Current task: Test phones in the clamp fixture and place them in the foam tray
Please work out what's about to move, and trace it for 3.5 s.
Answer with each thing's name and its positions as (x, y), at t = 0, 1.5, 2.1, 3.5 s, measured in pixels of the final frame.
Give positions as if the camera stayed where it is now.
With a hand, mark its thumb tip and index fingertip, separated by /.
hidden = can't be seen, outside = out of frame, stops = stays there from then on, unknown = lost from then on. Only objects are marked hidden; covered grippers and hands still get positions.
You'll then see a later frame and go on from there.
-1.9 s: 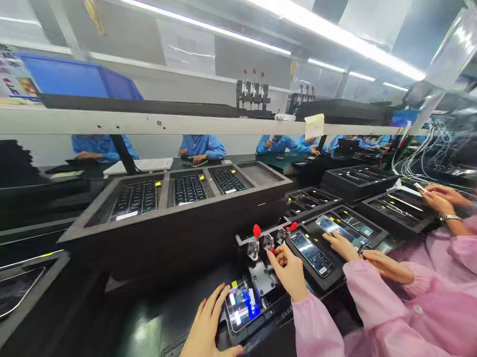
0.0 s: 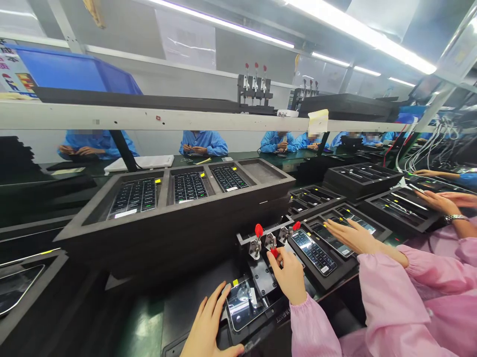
smartphone with yellow tab: (243, 305) (259, 295) stops
black sliding fixture plate: (245, 316) (262, 305) stops
red-handled toggle clamp: (274, 253) (282, 236) stops
red-handled toggle clamp: (297, 226) (287, 245) stops
left hand: (233, 342)/(231, 288) (252, 322)/(247, 279) (253, 319)/(247, 279) (253, 324)/(247, 279)
right hand: (271, 255)/(273, 259) (284, 247)/(284, 250) (293, 245)/(293, 239) (284, 248)/(283, 254)

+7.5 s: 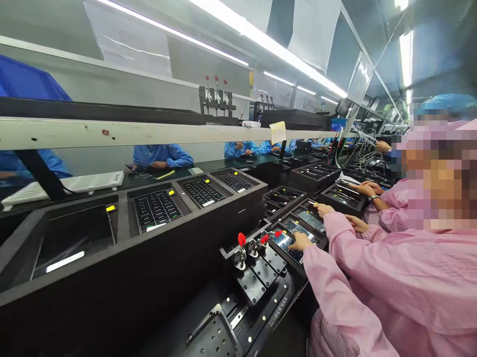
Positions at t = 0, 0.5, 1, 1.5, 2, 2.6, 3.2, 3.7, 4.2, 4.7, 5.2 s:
smartphone with yellow tab: (288, 245) (299, 227) outside outside outside (225, 346) (227, 343) stops
black sliding fixture plate: (205, 343) outside outside outside outside (231, 350) (232, 351) (228, 352) stops
red-handled toggle clamp: (241, 239) (241, 239) (241, 239) (241, 239) (241, 239) (242, 240) (253, 253) (245, 274) stops
right hand: (288, 233)/(291, 233) (300, 233)/(302, 231) outside outside/(182, 348) (217, 323)/(194, 301) (242, 249)/(242, 242) (249, 260)/(248, 249) (255, 320)/(249, 295) outside outside/(241, 348) (255, 281)/(254, 278)

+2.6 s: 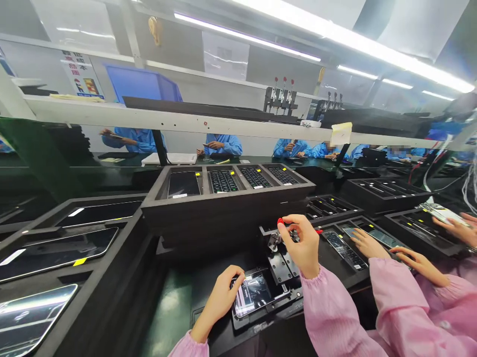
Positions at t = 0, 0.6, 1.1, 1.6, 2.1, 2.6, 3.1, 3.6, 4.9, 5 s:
red-handled toggle clamp: (281, 223) (290, 236) (277, 252) stops
left hand: (244, 276)/(245, 282) (236, 282)/(236, 292) (236, 283)/(238, 268) (233, 280)/(236, 266) (234, 279)/(237, 266) (234, 281)/(237, 267) (234, 280)/(237, 267) (234, 281)/(237, 267) (230, 326)/(229, 271) (228, 331)/(228, 273)
right hand: (282, 226)/(283, 221) (285, 238)/(287, 228) (279, 289)/(279, 267) (233, 336)/(241, 305) (264, 315)/(264, 301) (285, 261)/(285, 258) (275, 250)/(280, 255) stops

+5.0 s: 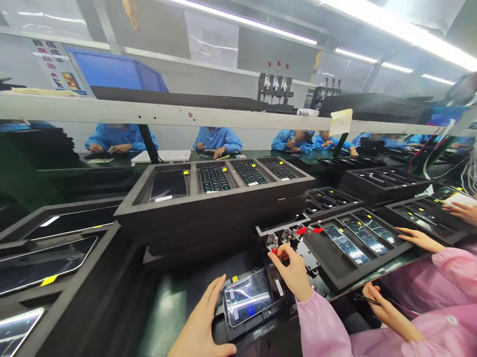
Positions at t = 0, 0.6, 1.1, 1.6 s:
red-handled toggle clamp: (274, 252) (275, 252) (274, 252) (284, 234)
left hand: (224, 341)/(223, 279) (223, 339)/(221, 282) (229, 339)/(224, 284) (235, 341)/(231, 286)
right hand: (271, 253)/(279, 258) (271, 253)/(279, 259) (271, 253)/(279, 259) (318, 212)/(306, 206)

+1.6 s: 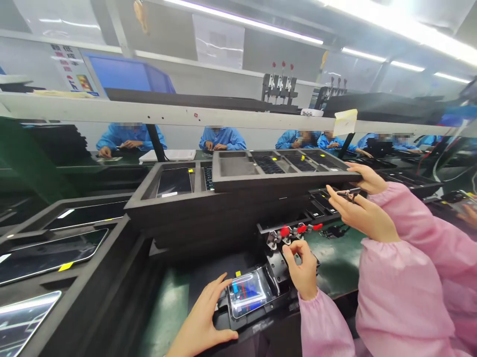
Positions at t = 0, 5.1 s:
smartphone with yellow tab: (249, 293) (276, 280)
black sliding fixture plate: (251, 302) (279, 290)
left hand: (235, 333)/(232, 281) (272, 321)/(263, 268)
right hand: (318, 211)/(307, 205) (318, 244)/(315, 232)

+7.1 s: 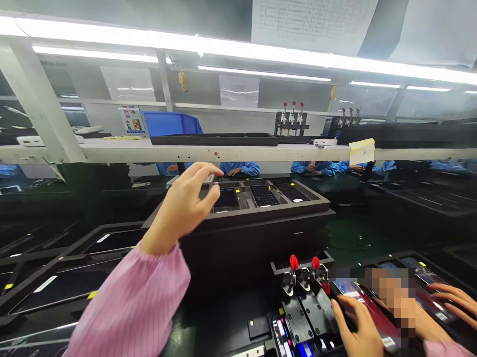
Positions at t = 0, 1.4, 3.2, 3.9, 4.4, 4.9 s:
smartphone with yellow tab: (292, 339) (266, 348) (194, 216) (189, 203) stops
smartphone with yellow tab: (226, 198) (226, 198) hidden hidden (232, 188) outside
black sliding fixture plate: (294, 347) outside outside stops
left hand: (215, 187)/(223, 179) outside/(250, 326) unknown
right hand: (332, 307)/(337, 301) (349, 314)/(345, 313) (147, 213)/(188, 181) unknown

